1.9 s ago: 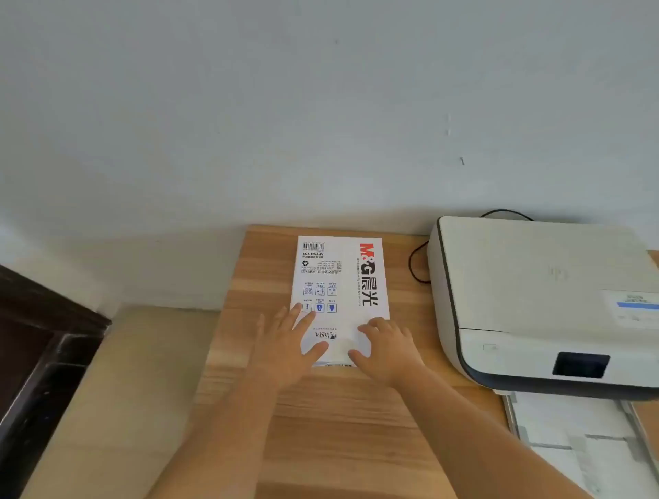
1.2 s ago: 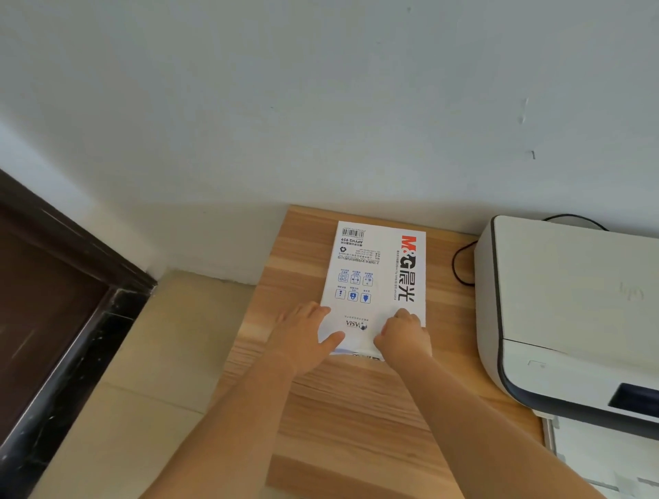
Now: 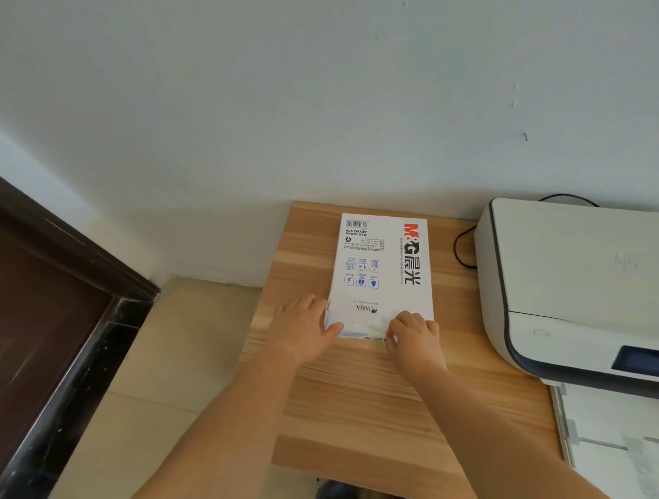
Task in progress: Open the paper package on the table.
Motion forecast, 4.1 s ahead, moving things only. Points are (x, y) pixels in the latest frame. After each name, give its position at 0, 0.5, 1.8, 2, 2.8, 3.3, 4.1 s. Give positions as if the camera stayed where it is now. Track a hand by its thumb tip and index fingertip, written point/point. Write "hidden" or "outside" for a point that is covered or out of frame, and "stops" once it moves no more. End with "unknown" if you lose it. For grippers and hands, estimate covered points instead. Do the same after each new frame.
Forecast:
left hand: (339, 321)/(326, 300) (348, 327)/(336, 303) (355, 334)/(342, 309) (365, 335)/(353, 309) (375, 353)/(378, 313) (385, 324)/(378, 318) (360, 334)/(357, 295)
right hand: (395, 340)/(393, 343) (393, 391)/(391, 387) (406, 348)/(432, 313) (416, 352)/(441, 319) (430, 361)/(445, 330) (409, 345)/(431, 313) (400, 313)/(415, 282)

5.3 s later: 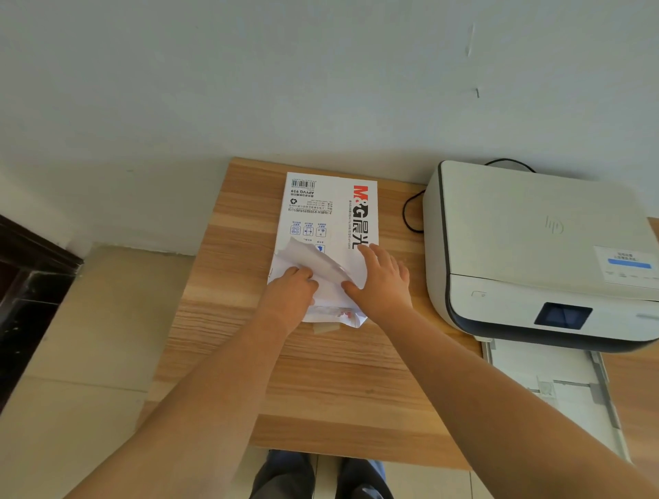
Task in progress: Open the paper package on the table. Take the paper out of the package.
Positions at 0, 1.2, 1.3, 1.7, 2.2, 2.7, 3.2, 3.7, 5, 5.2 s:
white printer paper: (323, 294) (327, 307) (327, 308) (325, 331) (320, 346) (319, 356) (330, 376) (332, 395) (202, 433) (168, 415)
left hand: (308, 293)/(309, 282) (301, 300)/(308, 296) (297, 308)/(308, 303) (289, 372)/(302, 356) (271, 397)/(287, 391) (305, 397)/(303, 360) (311, 390)/(285, 350) (278, 398)/(265, 362) (123, 441)/(125, 396) (61, 431)/(63, 381)
right hand: (345, 278)/(362, 242) (347, 304)/(367, 263) (346, 308)/(368, 268) (357, 326)/(379, 300) (363, 362)/(365, 361) (363, 372)/(365, 371) (369, 407)/(366, 397) (378, 442)/(373, 423) (265, 467)/(278, 401) (258, 440)/(272, 368)

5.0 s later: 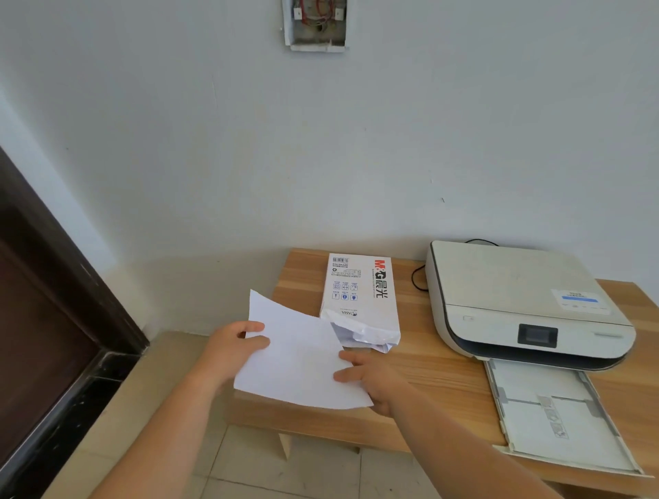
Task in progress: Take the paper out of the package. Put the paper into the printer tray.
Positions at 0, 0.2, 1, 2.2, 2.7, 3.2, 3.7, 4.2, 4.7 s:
white printer paper: (300, 352) (292, 324) (396, 284) (571, 320) (590, 318) (622, 338) (626, 381) (612, 417) (599, 447)
left hand: (268, 340)/(266, 324) (258, 312)/(258, 295) (358, 301)/(353, 262) (539, 332)/(535, 295) (553, 329)/(550, 295) (594, 346)/(571, 316) (598, 383)/(569, 356) (585, 420)/(553, 394) (574, 455)/(546, 429)
right hand: (332, 380)/(336, 358) (331, 354)/(334, 327) (431, 311)/(455, 271) (623, 349)/(621, 311) (645, 339)/(640, 315) outside/(658, 324) outside/(657, 361) outside/(646, 401) (656, 461)/(636, 439)

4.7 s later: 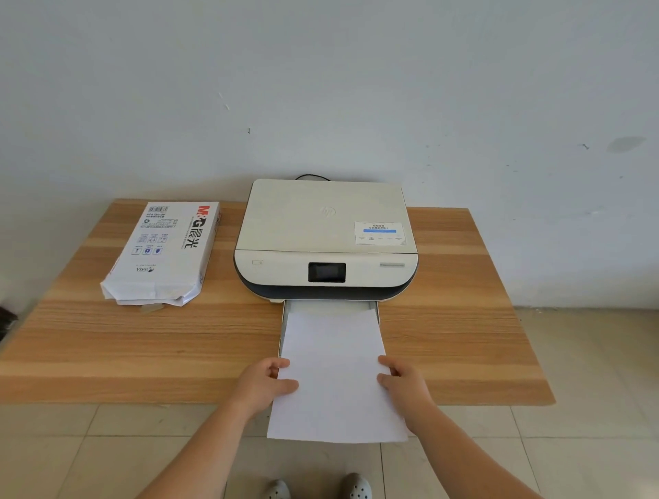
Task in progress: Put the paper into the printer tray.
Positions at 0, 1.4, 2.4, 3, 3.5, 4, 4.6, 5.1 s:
white printer paper: (335, 374) (333, 354) (330, 341) stops
left hand: (297, 387)/(290, 364) (276, 367)/(279, 355) (277, 345)/(279, 332) (284, 333)/(281, 322) (286, 328)/(281, 319) (304, 370)/(313, 339) stops
right hand: (382, 378)/(381, 360) (386, 360)/(376, 345) (377, 331)/(373, 321) (372, 325)/(370, 318) (379, 329)/(376, 321) (350, 363)/(341, 337) stops

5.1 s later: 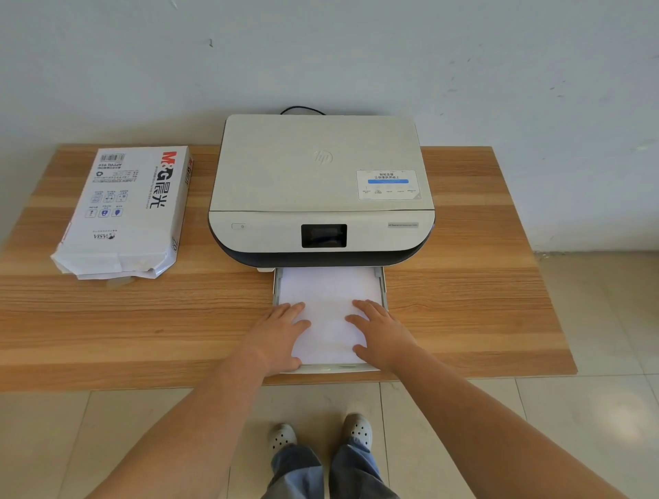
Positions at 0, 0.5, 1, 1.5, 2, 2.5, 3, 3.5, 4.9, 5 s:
left hand: (301, 356)/(311, 315) (301, 356)/(312, 313) (306, 343)/(312, 310) (282, 295)/(271, 302) (279, 297)/(273, 304) (277, 298)/(274, 308) (278, 297)/(275, 307) (279, 296)/(276, 303) (288, 296)/(281, 303) (292, 300)/(282, 303)
right hand: (354, 341)/(347, 311) (353, 343)/(346, 310) (352, 329)/(349, 301) (384, 296)/(386, 302) (389, 298)/(390, 306) (387, 296)/(385, 304) (387, 296)/(385, 303) (386, 296)/(385, 303) (387, 298)/(387, 300) (377, 298)/(383, 296)

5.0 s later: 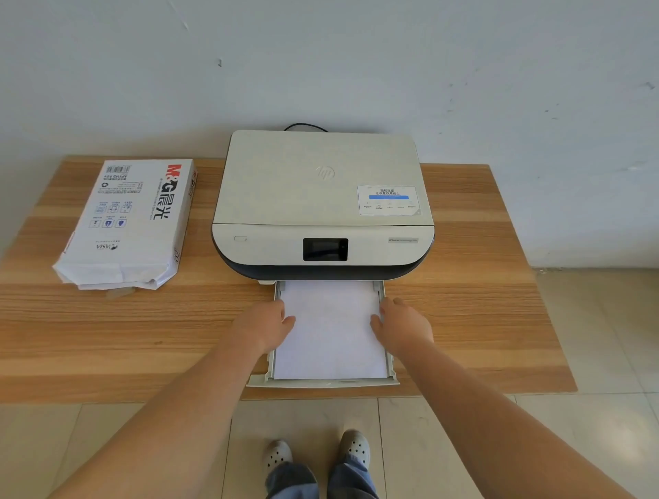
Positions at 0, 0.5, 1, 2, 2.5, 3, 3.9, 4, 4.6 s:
white printer paper: (331, 327) (331, 327) (331, 327) (329, 319) (329, 313) (328, 308) (327, 304) stops
printer paper tray: (331, 332) (331, 332) (329, 333) (328, 323) (329, 317) (328, 312) (326, 307) stops
left hand: (292, 313)/(283, 316) (308, 378)/(298, 335) (304, 386)/(297, 336) (299, 363)/(287, 309) (301, 349)/(289, 297) (300, 338)/(290, 289) (300, 327)/(290, 278) (300, 326)/(290, 277) (297, 321)/(290, 271)
right hand: (377, 312)/(383, 310) (349, 372)/(359, 329) (350, 382)/(355, 334) (354, 362)/(359, 316) (355, 346)/(361, 301) (353, 336)/(359, 293) (352, 327)/(359, 283) (353, 327)/(359, 282) (353, 322)/(361, 273)

